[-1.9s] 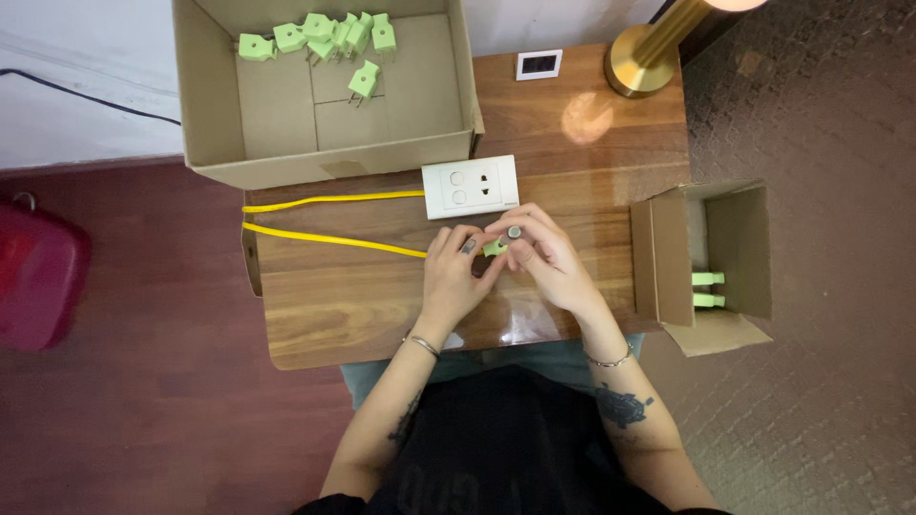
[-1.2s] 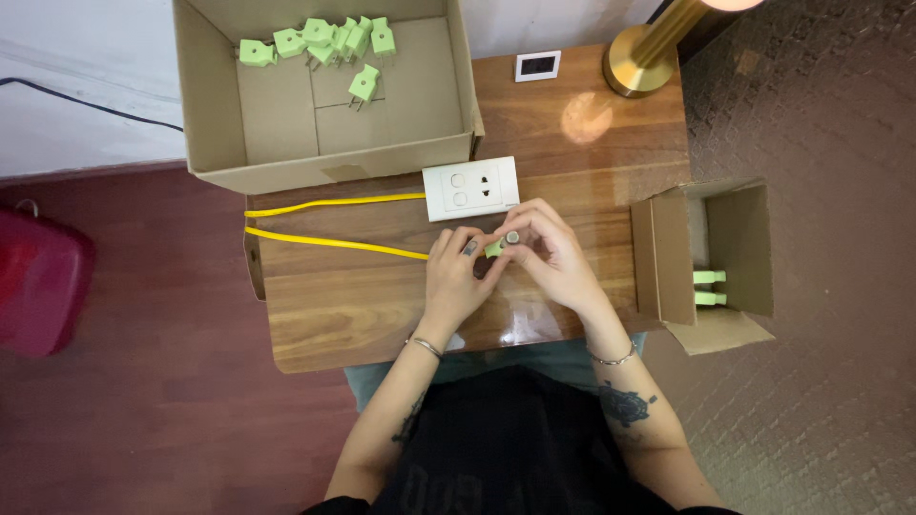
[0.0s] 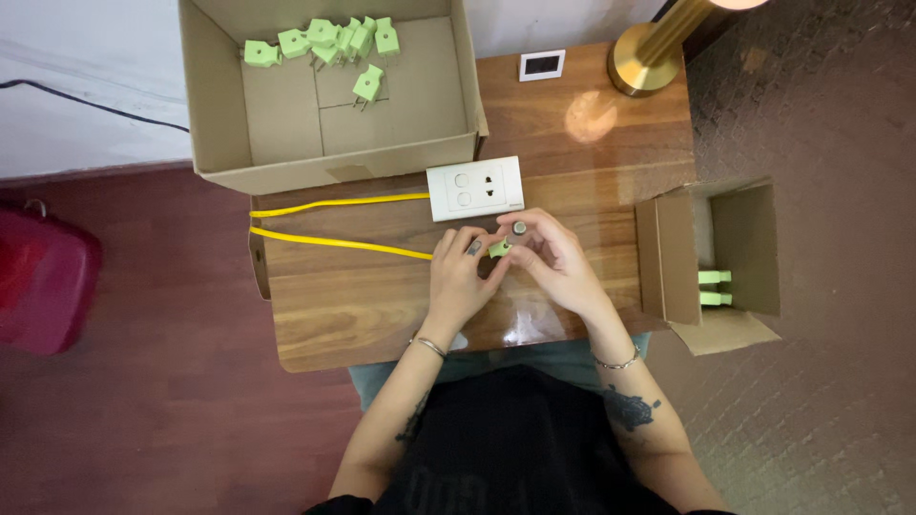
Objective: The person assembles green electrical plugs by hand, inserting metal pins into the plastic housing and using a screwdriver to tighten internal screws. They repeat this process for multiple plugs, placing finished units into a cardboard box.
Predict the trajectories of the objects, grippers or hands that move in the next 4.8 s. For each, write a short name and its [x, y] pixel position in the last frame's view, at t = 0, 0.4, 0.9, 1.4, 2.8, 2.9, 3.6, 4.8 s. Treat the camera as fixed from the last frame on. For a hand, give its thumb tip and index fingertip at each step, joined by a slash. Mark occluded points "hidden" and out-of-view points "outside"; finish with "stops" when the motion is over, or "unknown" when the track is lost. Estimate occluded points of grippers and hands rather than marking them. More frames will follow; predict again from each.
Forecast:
clear-handled screwdriver: [514, 235] [544, 238] [576, 209] [566, 197] stops
left hand: [508, 257]/[501, 242] [510, 257]/[501, 240] [510, 257]/[501, 239] [508, 260]/[503, 239] [503, 273]/[500, 248] [503, 274]/[500, 248] [483, 271]/[484, 260] [483, 267]/[487, 264]
right hand: [512, 246]/[501, 218] [537, 243]/[537, 225] [576, 223]/[582, 220] [567, 224]/[567, 219] [512, 272]/[510, 248] stops

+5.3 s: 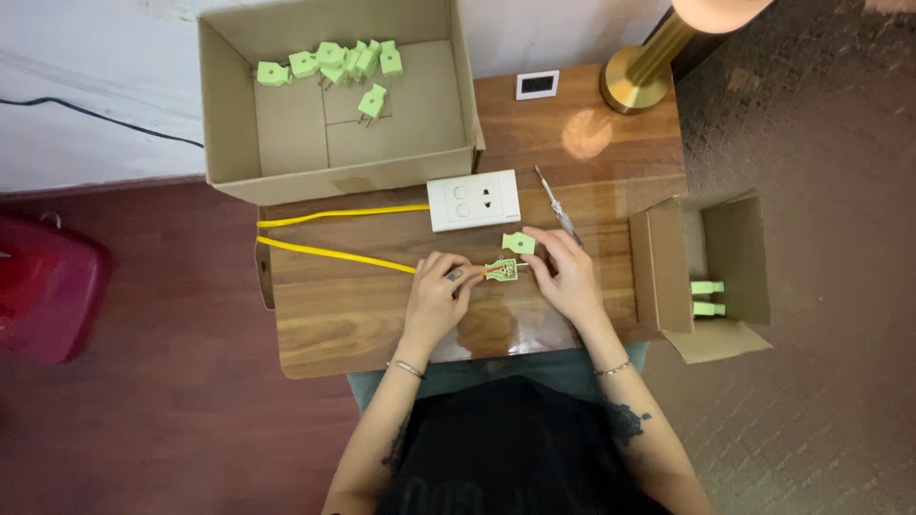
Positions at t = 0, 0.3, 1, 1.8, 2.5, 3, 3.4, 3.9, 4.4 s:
right hand: [525, 256]/[525, 232] [531, 250]/[521, 233] [526, 255]/[513, 244] [530, 251]/[517, 241] [527, 250]/[519, 236] [522, 264]/[519, 261] [522, 266]/[521, 266] [529, 258]/[530, 259] [526, 263]/[530, 262]

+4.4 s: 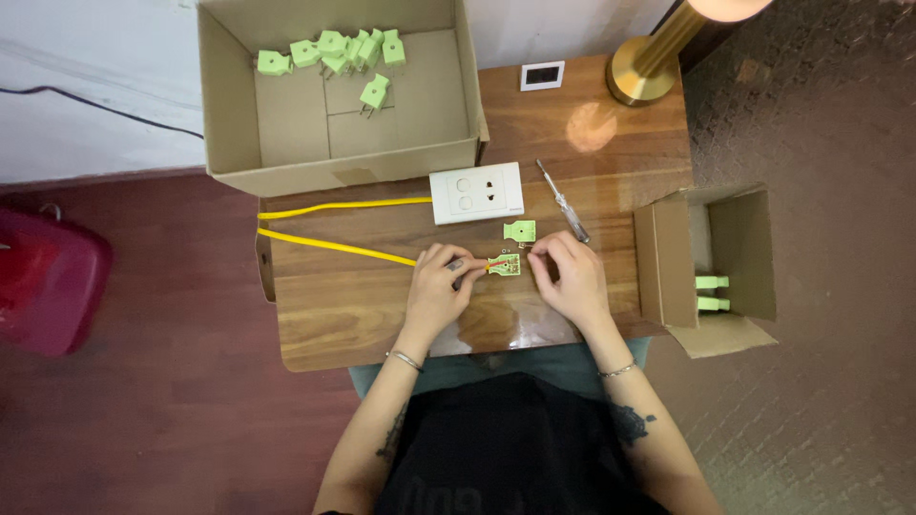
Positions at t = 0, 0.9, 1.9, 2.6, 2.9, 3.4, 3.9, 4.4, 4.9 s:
left hand: [485, 270]/[485, 268] [485, 271]/[486, 268] [474, 274]/[483, 270] [461, 245]/[468, 244] [482, 242]/[495, 235] [464, 247]/[479, 238] [460, 250]/[475, 243] [507, 278]/[495, 252] [506, 278]/[499, 259]
right hand: [529, 257]/[533, 256] [530, 267]/[533, 267] [517, 271]/[520, 258] [516, 271]/[518, 257] [518, 272]/[518, 257] [517, 272]/[518, 256] [518, 272]/[518, 257] [527, 262]/[525, 253] [532, 260]/[531, 258]

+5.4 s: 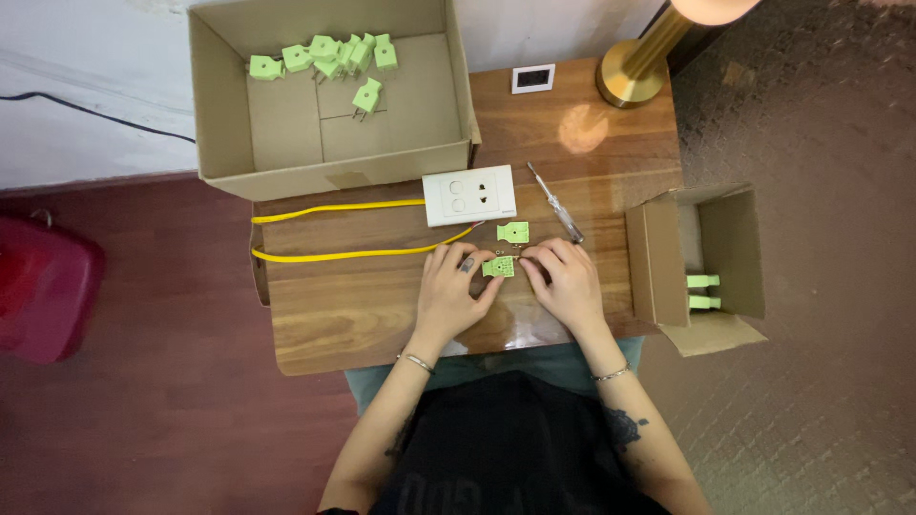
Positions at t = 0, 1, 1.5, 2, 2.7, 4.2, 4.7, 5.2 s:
right hand: [525, 262]/[525, 257] [517, 271]/[517, 269] [518, 271]/[518, 269] [529, 254]/[529, 251] [529, 253]/[531, 251] [528, 253]/[530, 245] [529, 250]/[526, 239] [533, 248]/[528, 231]

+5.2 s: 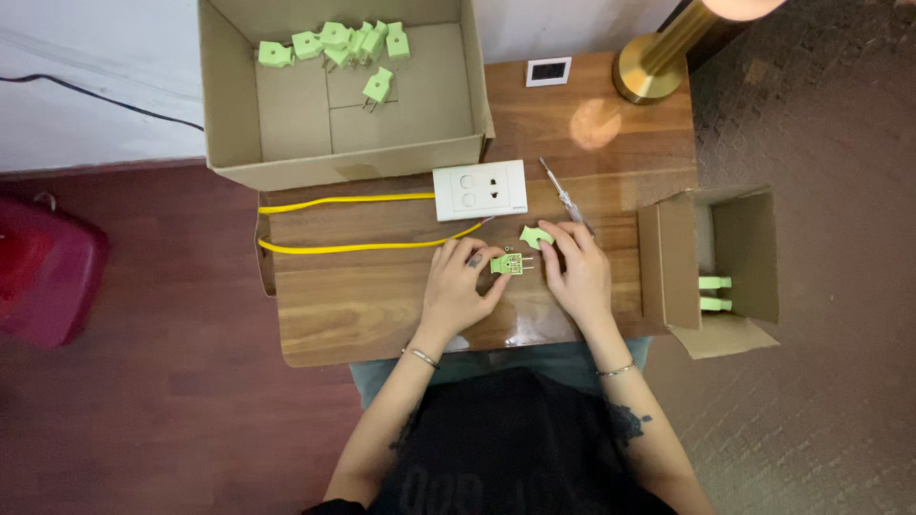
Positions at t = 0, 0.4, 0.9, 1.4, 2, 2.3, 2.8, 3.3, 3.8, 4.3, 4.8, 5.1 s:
green plug cover: [537, 237] [537, 234] [538, 237] [523, 254] [509, 265] stops
left hand: [507, 276]/[502, 256] [506, 276]/[501, 256] [506, 278]/[503, 256] [505, 283]/[504, 248] [504, 283]/[504, 247] [504, 282]/[504, 249] [503, 284]/[505, 252] [507, 275]/[498, 263] [502, 275]/[501, 263] [479, 262]/[504, 254] [480, 262]/[480, 257] [483, 259]/[481, 256]
right hand: [543, 245]/[539, 227] [544, 244]/[543, 228] [535, 250]/[547, 228] [524, 268]/[528, 245] [513, 276]/[514, 255] [513, 276]/[513, 255] [511, 277]/[511, 255] [515, 274]/[517, 256] [518, 277]/[521, 270] stops

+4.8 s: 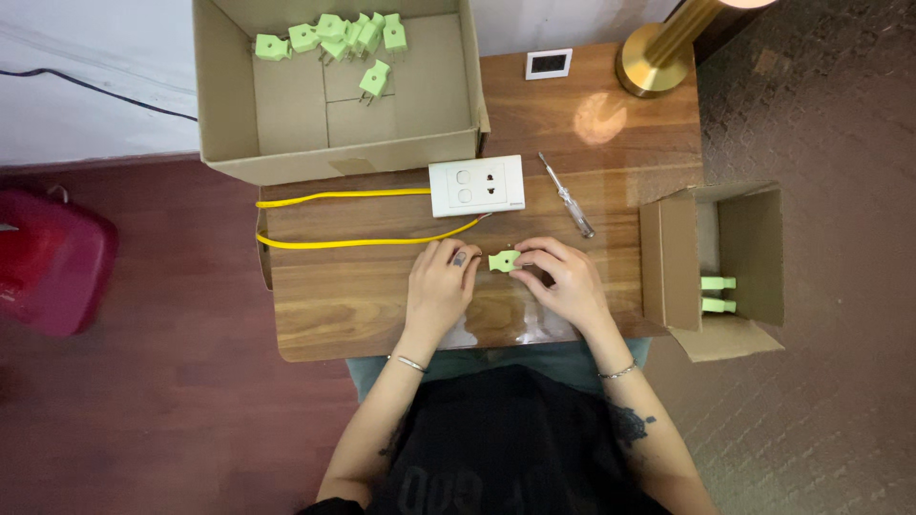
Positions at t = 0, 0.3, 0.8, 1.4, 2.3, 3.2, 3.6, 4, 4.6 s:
green plug base: [504, 262] [505, 260] [505, 259] [511, 256] [509, 258] [505, 252] [496, 238] stops
green plug cover: [504, 263] [505, 261] [505, 260] [511, 256] [509, 260] [505, 249] [496, 236] stops
metal plug pin: hidden hidden hidden hidden hidden [520, 235] [509, 219] [510, 220] hidden
left hand: [476, 259]/[477, 255] [479, 256]/[477, 253] [478, 255]/[478, 253] [507, 263]/[504, 262] [502, 269]/[506, 262] [502, 265]/[501, 248] [495, 249]/[493, 238] stops
right hand: [516, 271]/[516, 266] [516, 270]/[515, 265] [516, 269]/[517, 265] [518, 268]/[518, 264] [517, 268]/[516, 264] [534, 254]/[529, 239] [514, 253]/[515, 240] [517, 246]/[517, 245] [514, 245]/[504, 241]

